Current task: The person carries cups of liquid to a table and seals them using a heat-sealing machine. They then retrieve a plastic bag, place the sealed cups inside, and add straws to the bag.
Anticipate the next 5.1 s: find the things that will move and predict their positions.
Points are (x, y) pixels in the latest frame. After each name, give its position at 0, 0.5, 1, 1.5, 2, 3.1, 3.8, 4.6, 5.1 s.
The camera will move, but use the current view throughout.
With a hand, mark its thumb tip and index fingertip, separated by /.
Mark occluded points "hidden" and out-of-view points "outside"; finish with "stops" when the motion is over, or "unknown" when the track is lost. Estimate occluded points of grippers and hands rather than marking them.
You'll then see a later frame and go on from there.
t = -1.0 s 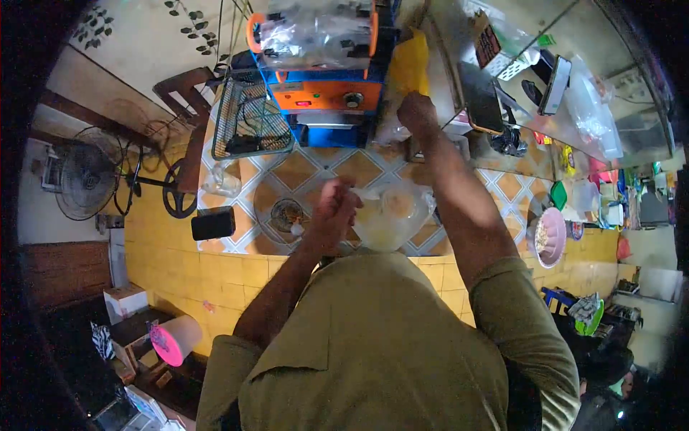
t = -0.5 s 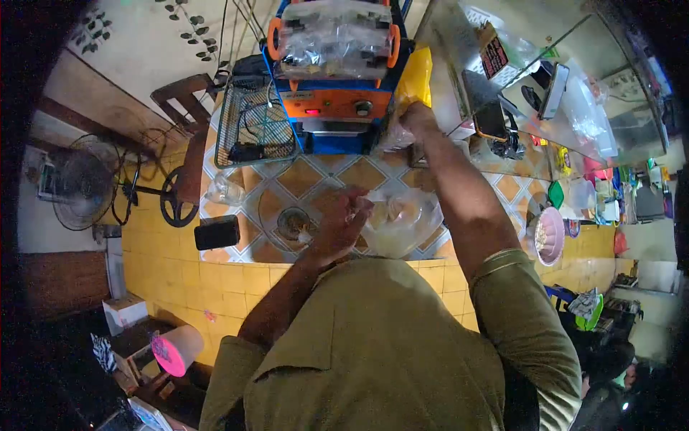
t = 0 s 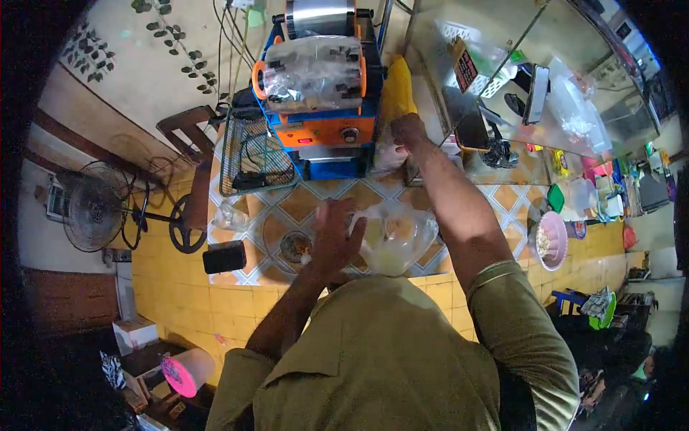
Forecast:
wrapped pink and green straws: hidden hidden (440, 179) (436, 216) (435, 226) (401, 235) hidden hidden hidden
yellow plastic bag of straws: (396, 108) (400, 104) (399, 113) (398, 127) stops
left hand: (358, 218)/(353, 202) (402, 157)/(400, 137) (398, 154)/(391, 144) (427, 192)/(428, 185) (396, 225)/(385, 198) (368, 235)/(364, 224) (363, 230)/(364, 217) (367, 226)/(370, 213) (372, 228)/(372, 216)
right hand: (394, 121)/(391, 124) (406, 126)/(402, 130) (457, 202)/(448, 212) (460, 249)/(453, 252) (475, 231)/(470, 225) (422, 235)/(423, 232) (428, 220)/(420, 214) (387, 214)/(384, 202) (428, 225)/(434, 203)

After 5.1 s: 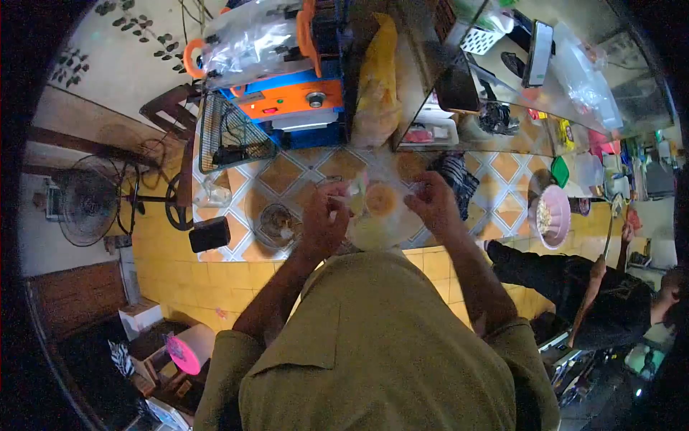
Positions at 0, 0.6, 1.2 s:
right hand: (409, 197)/(416, 173) (400, 217)/(414, 179) (407, 200)/(411, 177)

